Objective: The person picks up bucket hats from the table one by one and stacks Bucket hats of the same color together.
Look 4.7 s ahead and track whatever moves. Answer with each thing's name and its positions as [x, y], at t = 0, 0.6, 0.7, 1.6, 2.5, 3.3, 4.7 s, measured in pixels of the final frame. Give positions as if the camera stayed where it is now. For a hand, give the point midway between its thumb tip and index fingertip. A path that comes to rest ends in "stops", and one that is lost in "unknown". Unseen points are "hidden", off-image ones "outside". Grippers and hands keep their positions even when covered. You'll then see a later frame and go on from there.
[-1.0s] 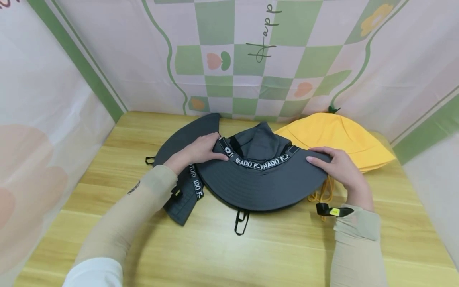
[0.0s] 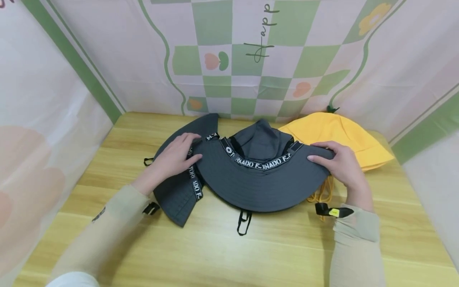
dark gray bucket hat with lettered band: [182, 169] [178, 159] [179, 159] [184, 148] [181, 132] [193, 150] [195, 156]
left hand: [211, 146] [203, 180] [203, 182] [164, 158] [155, 141] [211, 162] [224, 133]

